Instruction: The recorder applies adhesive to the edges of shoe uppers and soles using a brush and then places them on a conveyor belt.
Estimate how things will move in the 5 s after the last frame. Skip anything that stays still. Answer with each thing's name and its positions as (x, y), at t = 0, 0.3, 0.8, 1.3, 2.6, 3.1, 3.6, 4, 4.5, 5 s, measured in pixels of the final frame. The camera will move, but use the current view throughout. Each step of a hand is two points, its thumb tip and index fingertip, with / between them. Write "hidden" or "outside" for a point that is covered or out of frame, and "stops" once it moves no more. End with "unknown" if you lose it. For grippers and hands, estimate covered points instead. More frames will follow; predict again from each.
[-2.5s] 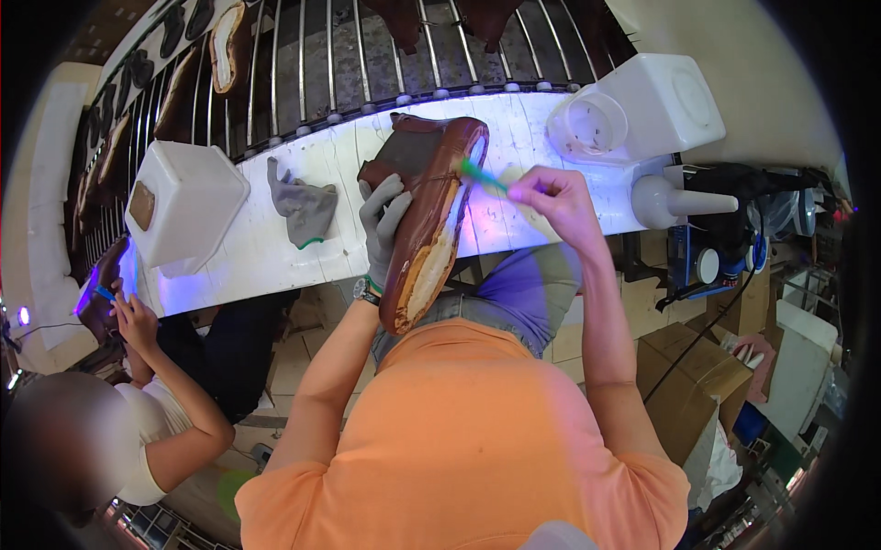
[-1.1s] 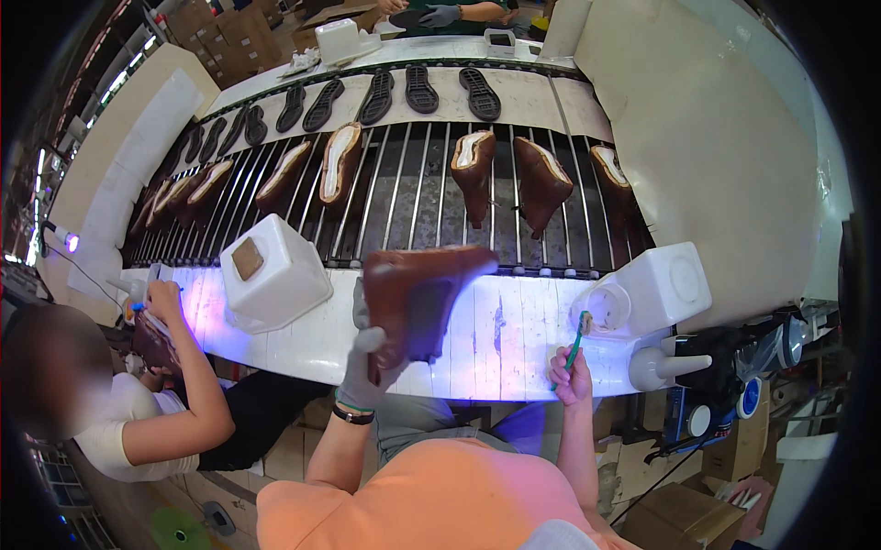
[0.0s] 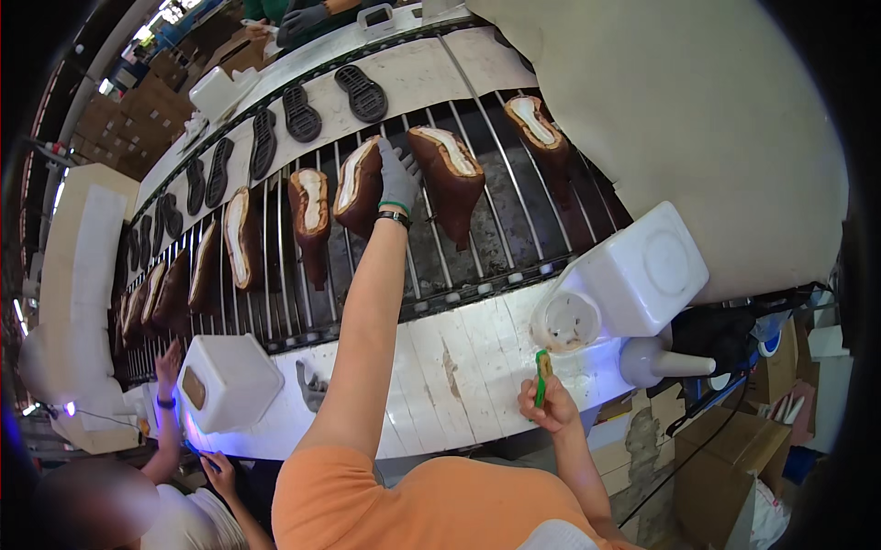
green toothbrush: (541, 379) (538, 383) (541, 374) (544, 356) (543, 357) (572, 325) (578, 324) (571, 343) (501, 435) (519, 332)
brown leather boot upper: (449, 179) (448, 180) (422, 256) (367, 393) (334, 407) (372, 398) (401, 418) (462, 419) (469, 417) (475, 416)
left hand: (379, 139)/(398, 148) (405, 136)/(428, 143) (389, 186)/(420, 179) (381, 294)/(408, 286) (270, 372)/(287, 329) (399, 405)/(374, 386) (446, 418)/(422, 395) (474, 409)/(456, 389) (482, 429)/(447, 431) (481, 439)/(450, 443)
right hand: (552, 383)/(529, 396) (549, 386)/(526, 399) (553, 376)/(528, 387) (550, 361)/(531, 366) (553, 359)/(533, 365) (577, 349)/(579, 340) (591, 339)/(597, 331) (574, 358)/(570, 351) (507, 446)/(507, 433) (528, 349)/(530, 341)

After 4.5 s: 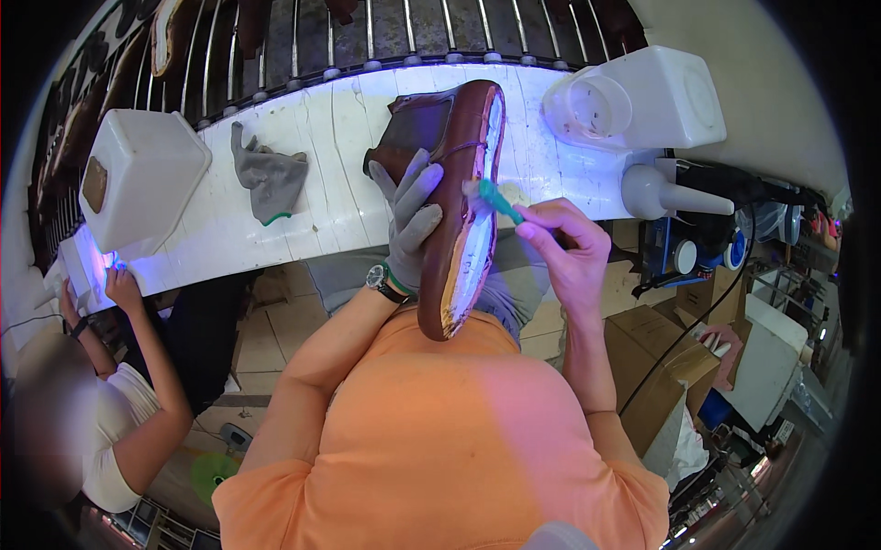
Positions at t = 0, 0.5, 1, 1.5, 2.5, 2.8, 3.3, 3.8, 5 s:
green toothbrush: (512, 213) (533, 105) (530, 112) (512, 247) (505, 260) (532, 255) (554, 37) (564, 109) (566, 145)
brown leather boot upper: (454, 199) (461, 198) (464, 197) (457, 201) (451, 199) (462, 193) (481, 94) (476, 64) (453, 233)
left hand: (474, 213)/(441, 197) (475, 224)/(447, 211) (478, 223)/(439, 206) (476, 216)/(435, 198) (475, 226)/(444, 149) (484, 257)/(495, 161) (442, 147)/(495, 86) (446, 111)/(477, 86) (409, 174)/(452, 182)
right hand: (518, 230)/(520, 212) (542, 125)/(543, 120) (539, 130)/(536, 129) (524, 261)/(523, 240) (523, 270)/(527, 247) (551, 263)/(559, 244) (587, 58)/(605, 47) (598, 127)/(602, 106) (584, 157)/(571, 152)

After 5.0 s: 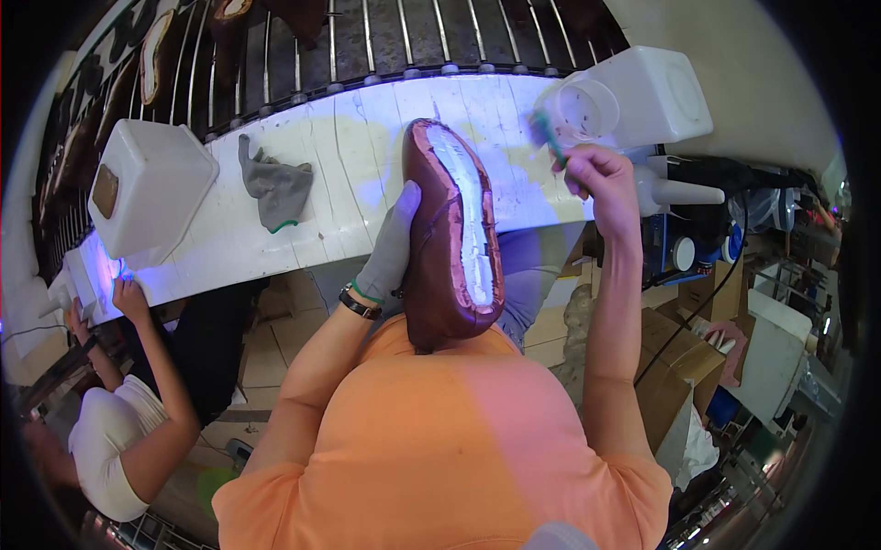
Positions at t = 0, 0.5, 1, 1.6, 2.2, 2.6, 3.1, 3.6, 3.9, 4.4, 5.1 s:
green toothbrush: (555, 146) (468, 156) (465, 138) (494, 180) (512, 257) (502, 203) (512, 205) (541, 256) (545, 248) (533, 214) (539, 204)
brown leather boot upper: (452, 236) (454, 237) (457, 237) (455, 238) (453, 237) (455, 234) (460, 234) (461, 235) (464, 246) (460, 269) (450, 249)
left hand: (407, 182)/(448, 188) (415, 184)/(448, 181) (420, 186)/(451, 188) (422, 186)/(457, 186) (416, 183)/(457, 181) (422, 182)/(451, 178) (425, 177)/(458, 176) (439, 157)/(467, 168) (468, 167)/(493, 157) (565, 281)/(539, 278) (542, 241)/(520, 228)
right hand: (572, 156)/(560, 152) (485, 162)/(494, 159) (479, 140)/(488, 141) (506, 180)/(510, 177) (527, 248)/(525, 239) (522, 211)/(527, 207) (526, 209)/(530, 206) (558, 259)/(551, 241) (562, 257)/(555, 231) (545, 221)/(532, 197) (554, 214)/(545, 185)

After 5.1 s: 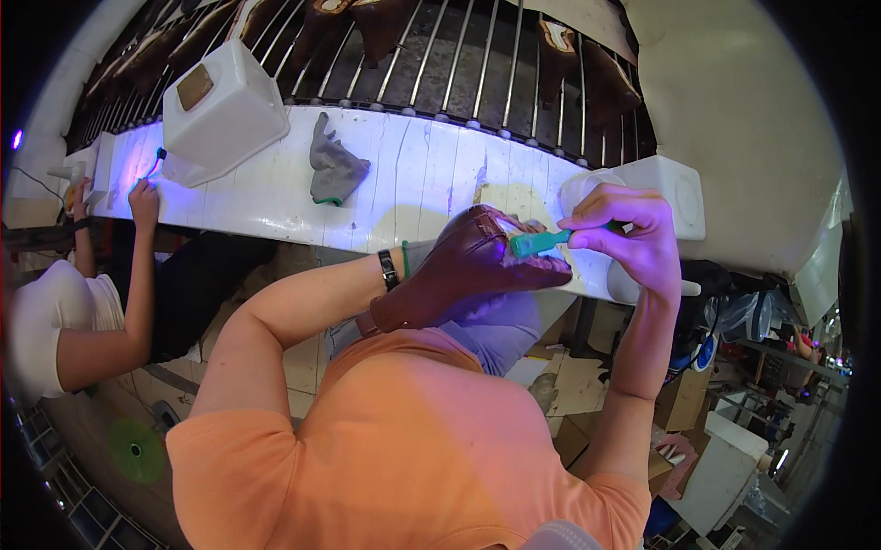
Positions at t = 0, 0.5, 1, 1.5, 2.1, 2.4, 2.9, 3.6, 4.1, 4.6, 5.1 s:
green toothbrush: (557, 238) (547, 217) (563, 236) (579, 210) (601, 243) (607, 260) (611, 252) (599, 238) (594, 219) (596, 215) (498, 280)
brown leather boot upper: (471, 268) (469, 238) (458, 195) (445, 146) (471, 36) stops
brown leather boot upper: (608, 89) (608, 89) (608, 89) (608, 89) (608, 89) (608, 89) (584, 83) (554, 125) (480, 197) (430, 216) (472, 245)
left hand: (549, 275)/(535, 262) (486, 168)/(503, 189) (435, 267)/(434, 172) (447, 200)/(436, 128) (558, 61)/(521, 25) (569, 40)/(564, 54) (579, 44)/(559, 55) (538, 96)/(512, 81) (473, 181)/(447, 171) (440, 232)/(428, 191) (476, 255)/(453, 219)
right hand: (566, 248)/(566, 226) (558, 224)/(565, 210) (565, 250)/(562, 251) (581, 227)/(576, 225) (601, 257)/(599, 254) (609, 272)/(607, 267) (613, 261)/(613, 255) (601, 258)/(606, 252) (600, 234)/(605, 236) (595, 228)/(591, 223) (502, 288)/(511, 276)

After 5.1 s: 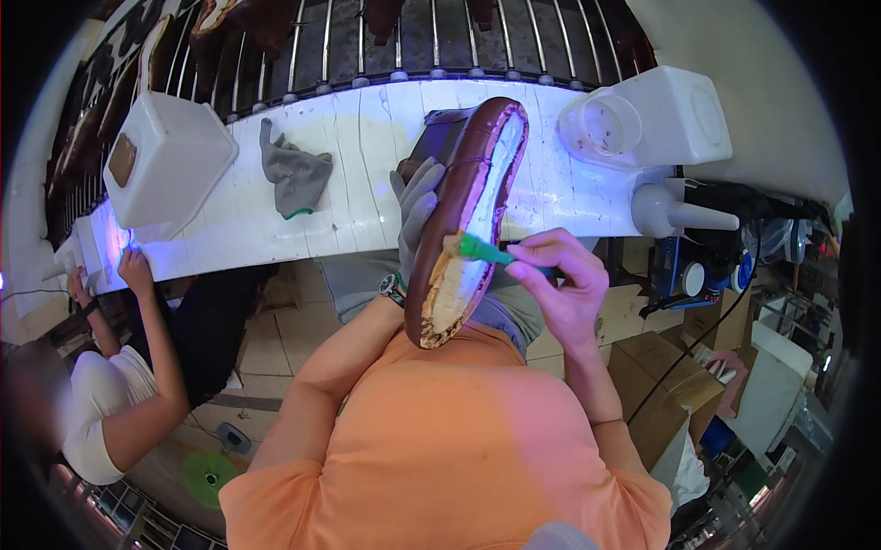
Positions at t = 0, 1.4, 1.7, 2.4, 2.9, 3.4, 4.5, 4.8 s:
green toothbrush: (502, 257) (512, 277) (537, 196) (583, 200) (601, 34) (611, 24) (610, 145) (620, 150)
brown leather boot upper: (464, 220) (476, 216) (478, 219) (512, 186) (518, 112) (524, 111) (458, 169) (459, 121)
left hand: (473, 228)/(430, 200) (484, 215)/(458, 186) (485, 215)/(461, 162) (484, 250)/(519, 164) (474, 147)/(513, 112) (490, 150)/(530, 118) (404, 107)/(451, 112) (418, 63)/(458, 75)
right hand: (509, 266)/(517, 249) (520, 287)/(531, 277) (541, 236)/(550, 229) (602, 216)/(623, 202) (624, 49)/(637, 48) (635, 38)/(645, 37) (621, 163)/(629, 162) (630, 161)/(614, 155)

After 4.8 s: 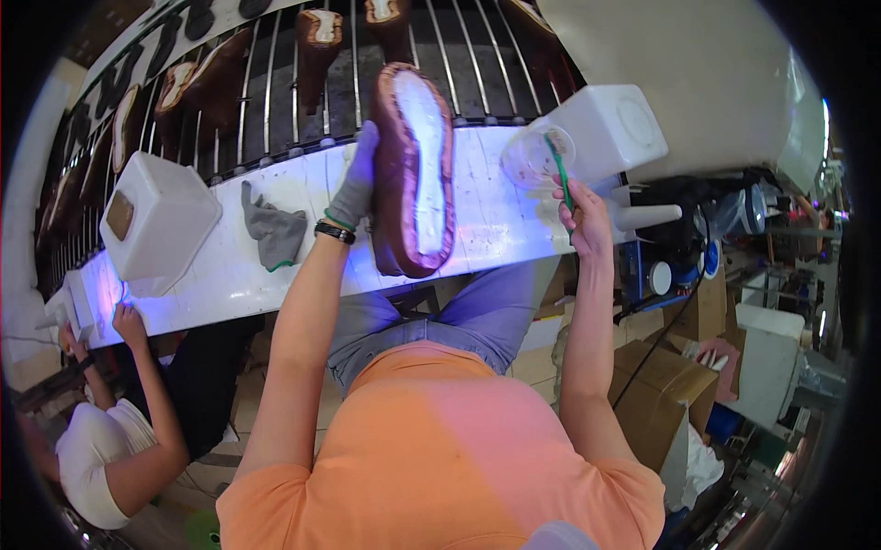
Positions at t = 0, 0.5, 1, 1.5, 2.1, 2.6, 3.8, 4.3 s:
green toothbrush: (562, 175) (500, 192) (475, 86) (488, 211) (487, 271) (495, 260) (494, 257) (501, 264)
brown leather boot upper: (413, 172) (437, 191) (435, 194) (432, 196) (435, 194) (428, 205) (449, 298) (442, 310)
left hand: (376, 122)/(412, 129) (414, 139)/(439, 153) (420, 145)/(439, 156) (413, 141)/(432, 158) (421, 142)/(436, 145) (408, 143)/(431, 160) (481, 240)/(498, 231) (511, 302)/(509, 280)
right hand: (572, 182)/(558, 180) (507, 195)/(514, 188) (487, 94)/(495, 91) (500, 218)/(503, 208) (501, 259)/(506, 250) (504, 248)/(506, 244) (505, 260)/(506, 240) (509, 263)/(508, 239)

